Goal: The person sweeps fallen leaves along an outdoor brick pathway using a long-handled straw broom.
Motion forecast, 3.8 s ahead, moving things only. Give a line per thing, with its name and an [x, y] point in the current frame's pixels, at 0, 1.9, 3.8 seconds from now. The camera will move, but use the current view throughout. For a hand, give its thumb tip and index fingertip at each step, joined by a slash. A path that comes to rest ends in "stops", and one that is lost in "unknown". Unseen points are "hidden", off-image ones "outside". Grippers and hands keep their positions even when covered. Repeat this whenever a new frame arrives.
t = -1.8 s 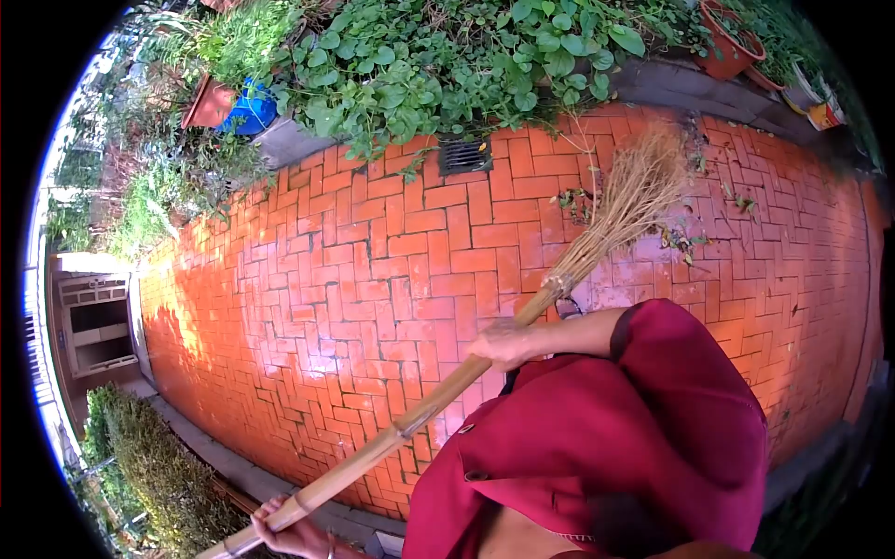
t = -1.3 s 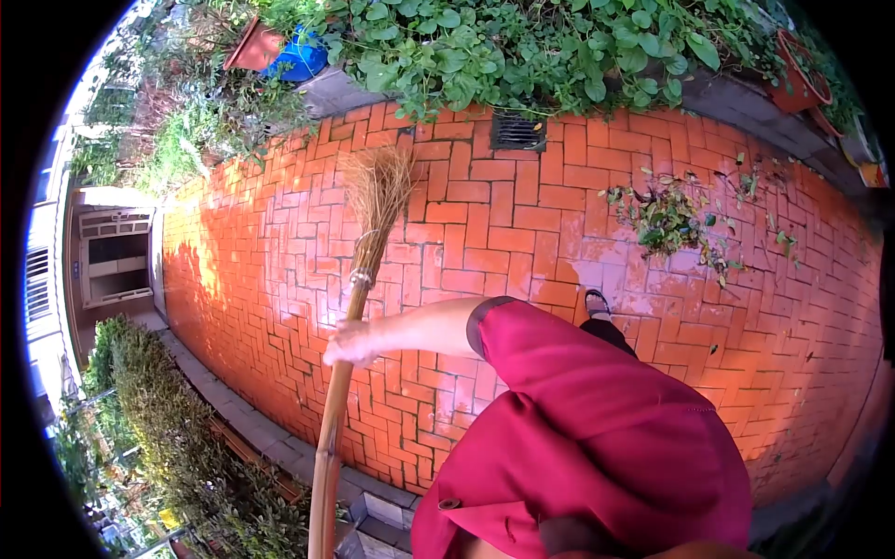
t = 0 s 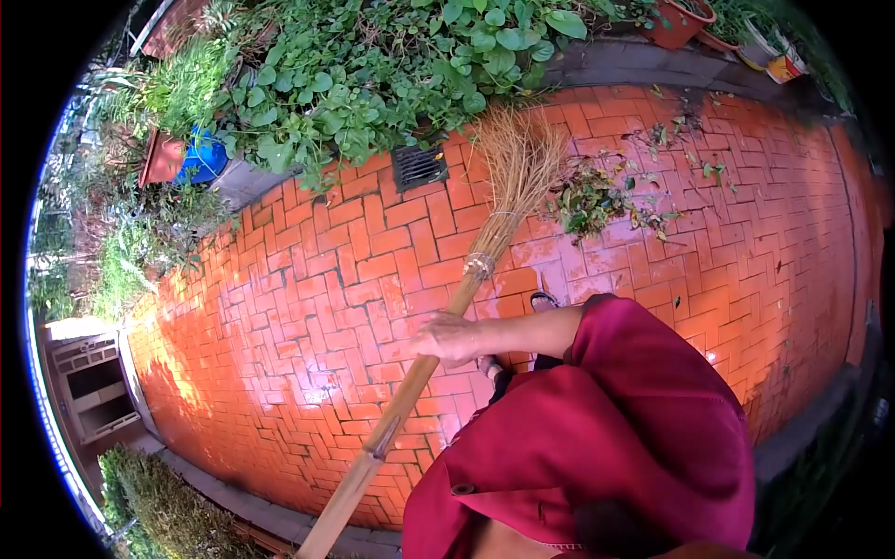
bamboo-handled straw broom: [445, 324] hidden [776, 175]

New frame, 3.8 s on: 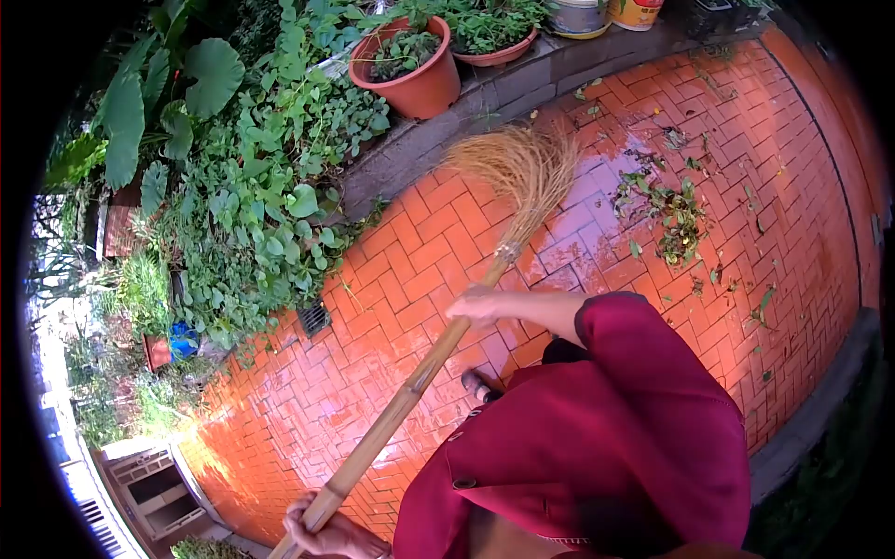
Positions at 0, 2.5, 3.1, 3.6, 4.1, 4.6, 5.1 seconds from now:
bamboo-handled straw broom: [459, 327] [606, 489] [728, 444] [726, 340] [719, 197] [782, 174] [763, 105]
pile of fallen leaves: [671, 217] [671, 217] [671, 217] [862, 289] [804, 256] stops
left hand: [288, 522]/[301, 515] outside outside [596, 384]/[594, 369] outside/[755, 557] [787, 171]/[772, 161] [780, 43]/[765, 41]
right hand: [471, 320]/[461, 322] [575, 486]/[570, 481] [687, 436]/[686, 434] [722, 339]/[722, 328] [675, 236]/[674, 230] [757, 193]/[753, 183] [730, 135]/[723, 123]

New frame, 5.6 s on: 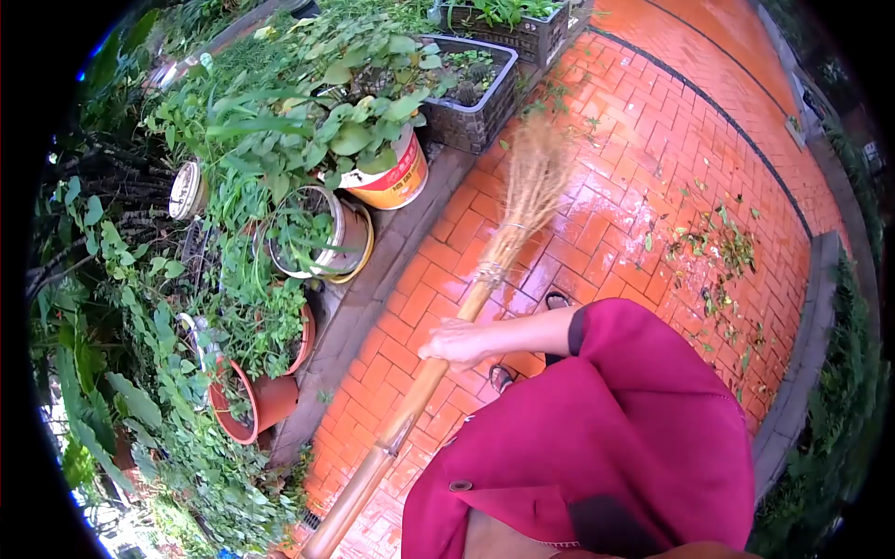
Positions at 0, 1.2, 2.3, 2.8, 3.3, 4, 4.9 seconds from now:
bamboo-handled straw broom: [454, 333] [593, 197] hidden [702, 306] [722, 181] [742, 108] [747, 26]
pile of fallen leaves: [724, 252] [724, 252] [724, 252] [812, 284] [799, 147] stops
left hand: outside [411, 241]/[413, 238] unknown
right hand: [452, 360]/[442, 358] [599, 218]/[592, 213] unknown

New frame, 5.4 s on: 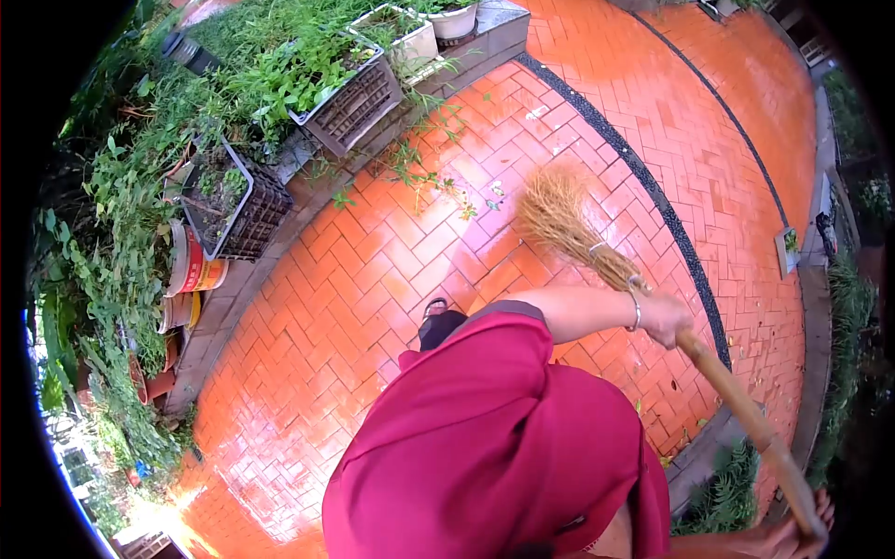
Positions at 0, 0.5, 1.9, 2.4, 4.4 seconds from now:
bamboo-handled straw broom: [678, 335] [662, 215] [575, 338] [629, 216] [318, 421]
left hand: [670, 344]/[676, 336] [641, 207]/[643, 205] [552, 342]/[552, 333] [627, 228]/[630, 226] [352, 415]/[350, 411]

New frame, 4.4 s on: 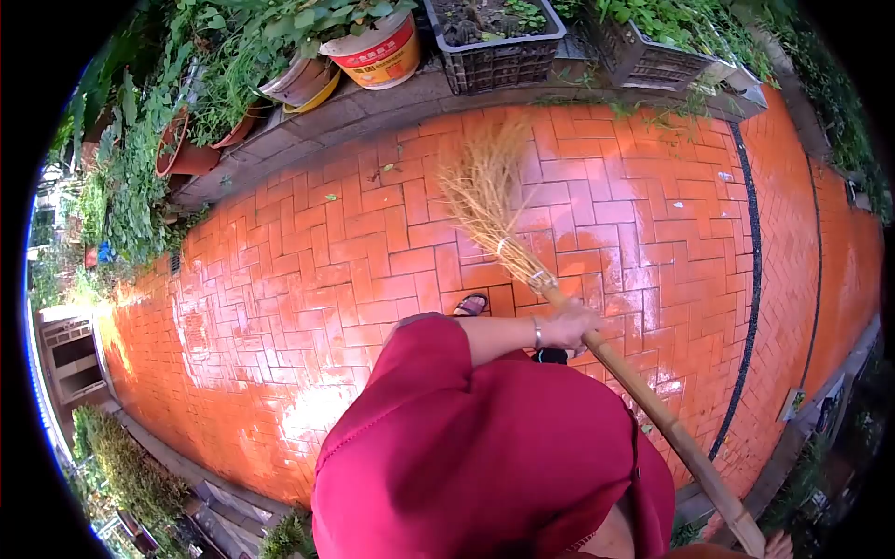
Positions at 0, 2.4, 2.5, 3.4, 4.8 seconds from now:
bamboo-handled straw broom: [587, 333] hidden hidden [162, 345] [148, 380]

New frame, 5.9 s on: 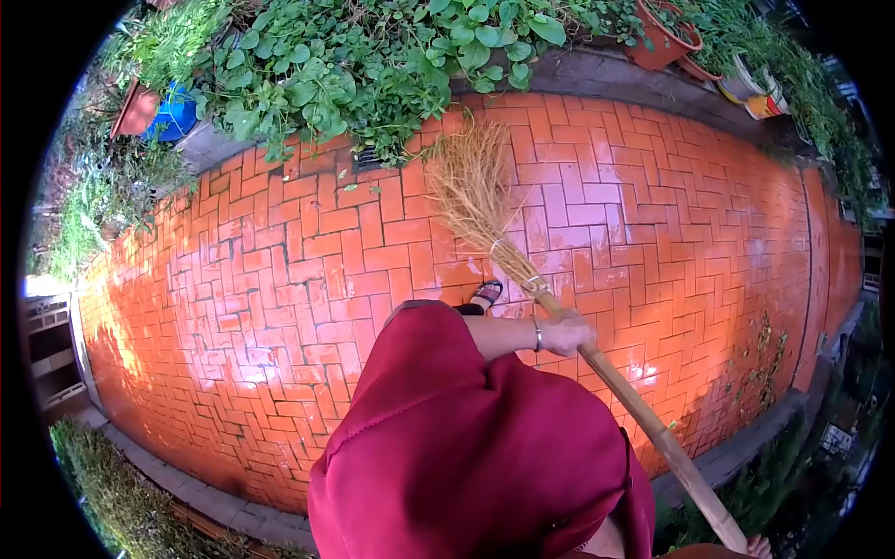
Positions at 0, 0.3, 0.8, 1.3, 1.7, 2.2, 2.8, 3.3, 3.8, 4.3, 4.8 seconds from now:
bamboo-handled straw broom: [576, 338] [504, 385] [408, 405] [461, 327] [368, 315] [489, 361] [579, 450] [681, 488] [713, 506] [685, 541] [659, 536]
left hand: [574, 346]/[581, 345] [498, 381]/[505, 378] [392, 376]/[397, 369] [473, 327]/[480, 323] [357, 300]/[363, 293] [472, 327]/[480, 324] [485, 365]/[491, 354] [654, 472]/[654, 469] [701, 486]/[705, 487] [670, 525]/[672, 525] [637, 555]/[640, 555]
right hand: outside outside [675, 514]/[685, 509] outside [651, 481]/[665, 468] outside [684, 542]/[684, 540] outside outside outside outside

